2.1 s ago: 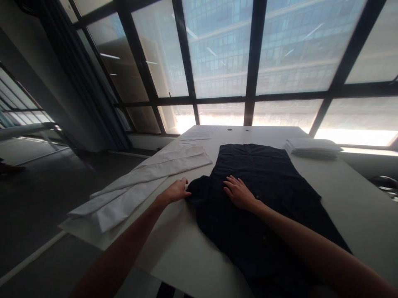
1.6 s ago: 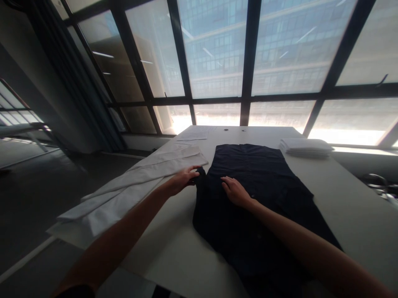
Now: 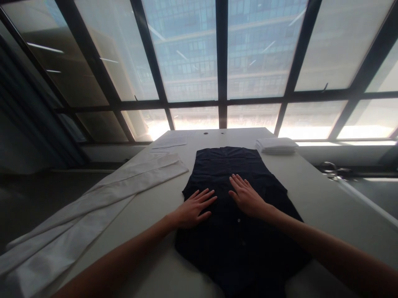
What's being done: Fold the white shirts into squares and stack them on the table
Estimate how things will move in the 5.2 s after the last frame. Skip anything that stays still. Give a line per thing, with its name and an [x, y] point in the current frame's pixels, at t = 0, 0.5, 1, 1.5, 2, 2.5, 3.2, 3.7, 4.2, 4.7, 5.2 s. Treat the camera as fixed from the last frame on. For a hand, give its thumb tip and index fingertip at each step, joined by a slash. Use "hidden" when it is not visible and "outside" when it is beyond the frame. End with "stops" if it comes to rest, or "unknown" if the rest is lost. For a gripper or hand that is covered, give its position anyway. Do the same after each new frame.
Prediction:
dark navy button-up shirt: [233, 199] [234, 198] [231, 175] stops
left hand: [211, 215]/[219, 198] [212, 216]/[219, 200] [213, 187]/[218, 178] [212, 183]/[218, 175] [216, 213]/[225, 195] [223, 229]/[233, 207] [226, 208]/[223, 211] [224, 207]/[219, 208] [222, 204]/[223, 190] [231, 222]/[237, 200] [226, 224]/[230, 199]
right hand: [230, 191]/[229, 178] [257, 198]/[258, 187] [250, 178]/[252, 170] [250, 176]/[250, 168] [254, 194]/[249, 184] [260, 223]/[247, 202] [253, 203]/[255, 209] [252, 202]/[256, 208] [251, 205]/[257, 209] [243, 223]/[232, 201] [250, 224]/[242, 200]

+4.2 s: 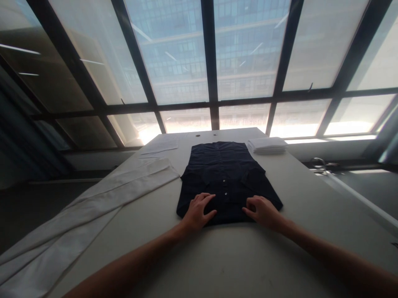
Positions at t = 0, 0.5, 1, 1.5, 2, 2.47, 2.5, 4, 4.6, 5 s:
left hand: [215, 210]/[215, 195] [224, 229]/[229, 205] [219, 232]/[222, 205] [217, 230]/[221, 205] [223, 235]/[229, 208] [219, 226]/[222, 205] [218, 224]/[222, 205] [222, 232]/[230, 211] stops
right hand: [244, 209]/[250, 213] [235, 229]/[224, 208] [243, 230]/[234, 205] [246, 223]/[237, 206] [241, 232]/[229, 210] [246, 216]/[238, 207] [247, 214]/[239, 207] [246, 226]/[233, 214] [247, 219]/[241, 223] [248, 222]/[237, 215]

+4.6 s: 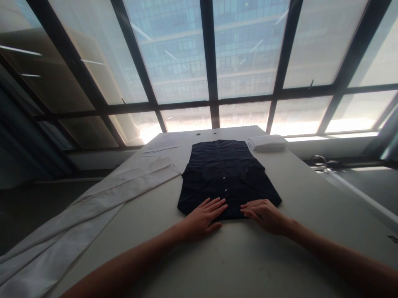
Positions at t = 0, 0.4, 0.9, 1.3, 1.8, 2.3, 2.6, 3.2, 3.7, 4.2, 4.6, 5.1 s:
dark navy button-up shirt: [224, 175] [224, 174] [224, 174] [224, 174] [224, 174] [223, 174] [223, 174] [223, 174] [221, 174] [214, 176] stops
right hand: [246, 214]/[240, 217] [247, 216]/[237, 210] [244, 216]/[235, 213] [246, 214]/[235, 205] [245, 210]/[241, 214] [272, 178]/[269, 172] [269, 179]/[268, 176] [261, 174]/[265, 176] [251, 170]/[249, 163] [234, 180]/[231, 169] [239, 172]/[235, 167] [237, 183]/[234, 174]

